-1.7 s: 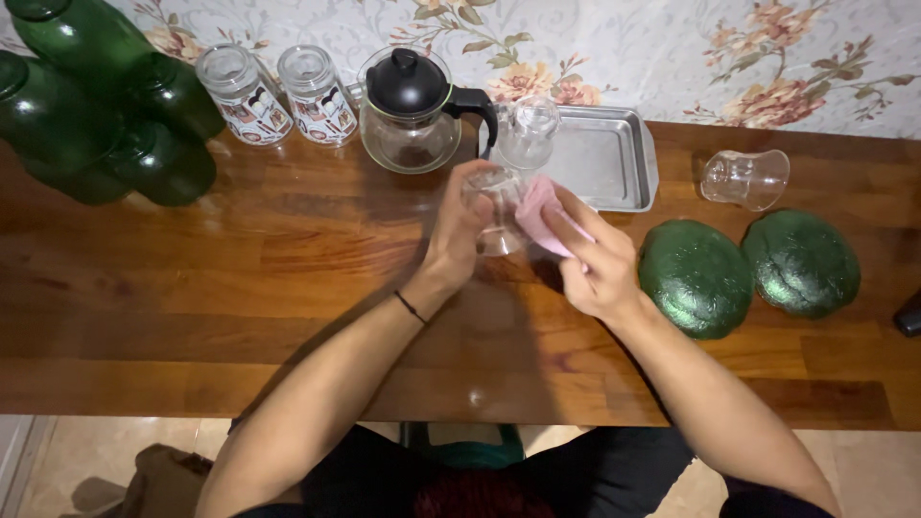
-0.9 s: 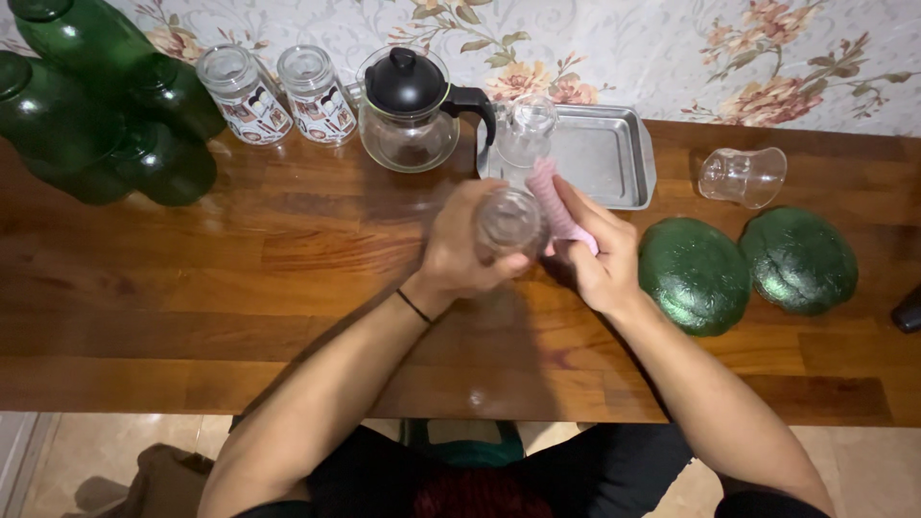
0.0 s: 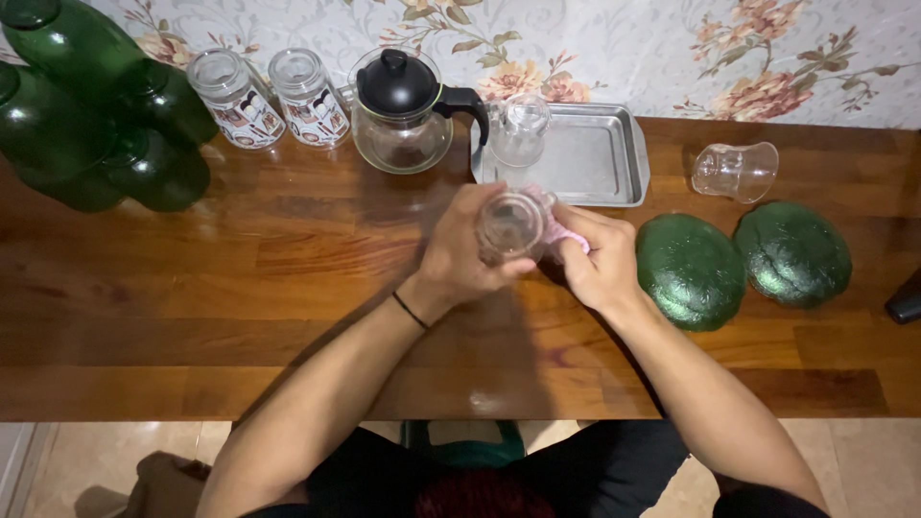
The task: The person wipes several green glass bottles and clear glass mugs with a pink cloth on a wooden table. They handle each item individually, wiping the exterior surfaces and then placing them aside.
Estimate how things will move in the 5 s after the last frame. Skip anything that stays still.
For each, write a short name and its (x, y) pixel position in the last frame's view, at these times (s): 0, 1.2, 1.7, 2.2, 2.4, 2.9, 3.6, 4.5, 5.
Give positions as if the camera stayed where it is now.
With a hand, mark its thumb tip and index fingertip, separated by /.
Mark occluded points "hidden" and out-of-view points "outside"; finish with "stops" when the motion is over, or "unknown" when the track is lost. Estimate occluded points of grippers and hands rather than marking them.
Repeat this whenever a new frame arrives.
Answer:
clear glass mug: (512, 227) (487, 201) (483, 194) (517, 224) (522, 236) (540, 241) (495, 216) (482, 214) (486, 217)
pink cloth: (554, 226) (527, 220) (552, 206) (580, 195) (576, 198) (577, 198) (532, 229) (537, 232) (543, 230)
left hand: (530, 268)/(496, 186) (470, 199)/(481, 158) (447, 183)/(467, 156) (495, 201)/(517, 186) (505, 213)/(529, 220) (542, 273)/(543, 210) (489, 210)/(492, 158) (514, 237)/(480, 166) (516, 243)/(481, 169)
right hand: (569, 234)/(550, 205) (562, 254)/(543, 209) (550, 231)/(559, 188) (554, 220)/(583, 167) (554, 216)/(571, 171) (561, 213)/(563, 182) (547, 250)/(542, 239) (553, 229)/(555, 202) (565, 217)/(579, 212)

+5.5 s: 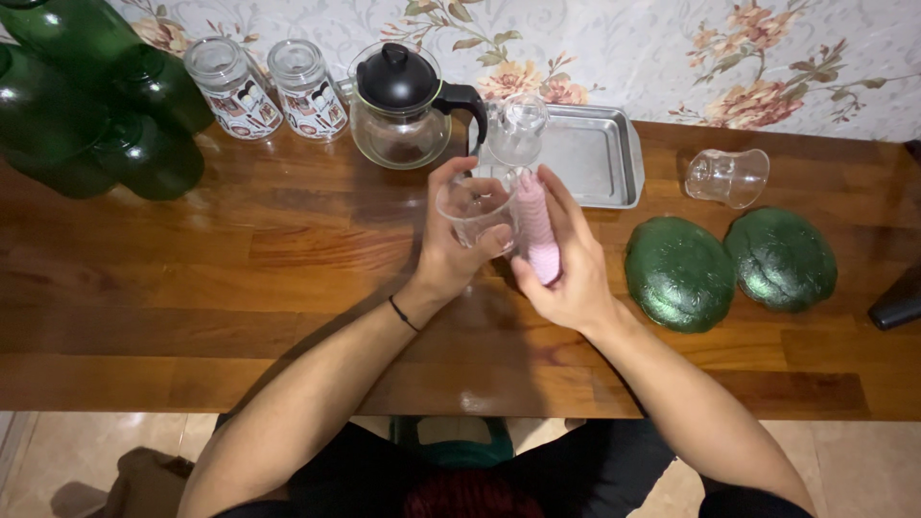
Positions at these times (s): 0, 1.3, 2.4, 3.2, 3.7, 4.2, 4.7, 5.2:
clear glass mug: (478, 214) (472, 203) (457, 192) (452, 190) (509, 224) (519, 212) stops
pink cloth: (535, 227) (541, 216) (529, 202) (526, 255) (528, 267) (532, 259) stops
left hand: (508, 234)/(471, 162) (515, 230)/(456, 155) (498, 212)/(446, 147) (466, 188)/(419, 141) (508, 225)/(468, 147) outside outside outside
right hand: (525, 251)/(540, 189) (561, 227)/(552, 180) (535, 240)/(532, 171) (549, 231)/(527, 226) (555, 211)/(522, 203) (558, 205)/(527, 199) stops

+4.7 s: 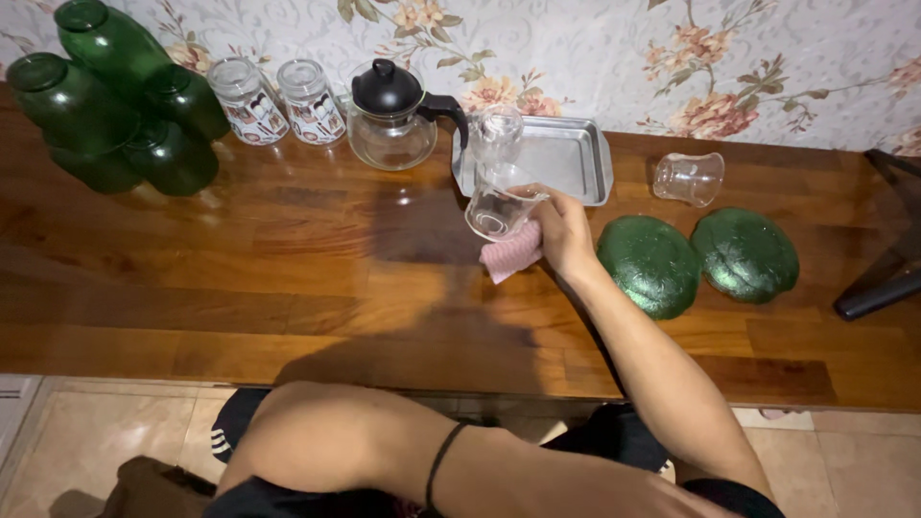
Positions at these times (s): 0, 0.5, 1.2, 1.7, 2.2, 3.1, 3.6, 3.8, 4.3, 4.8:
clear glass mug: (498, 210) (495, 212) (505, 205) (493, 223) (462, 197) (458, 196) (458, 170) (463, 181) (468, 198) (466, 200)
pink cloth: (512, 253) (510, 254) (515, 251) (511, 273) (532, 235) (489, 206) (539, 172) (495, 202) (512, 206) (503, 215)
left hand: outside outside (594, 375)/(623, 315) (495, 227)/(484, 159) (485, 209)/(451, 143) (446, 194)/(433, 163) (470, 190)/(405, 149) (452, 183)/(431, 144) (433, 194)/(444, 160) (428, 186)/(450, 165)
right hand: (535, 201)/(507, 194) (532, 204)/(507, 197) (535, 198)/(513, 196) (524, 225)/(503, 220) (566, 181)/(542, 176) (507, 237)/(502, 200) (551, 204)/(554, 145) (523, 234)/(513, 177) (517, 234)/(520, 184) (520, 242)/(509, 204)

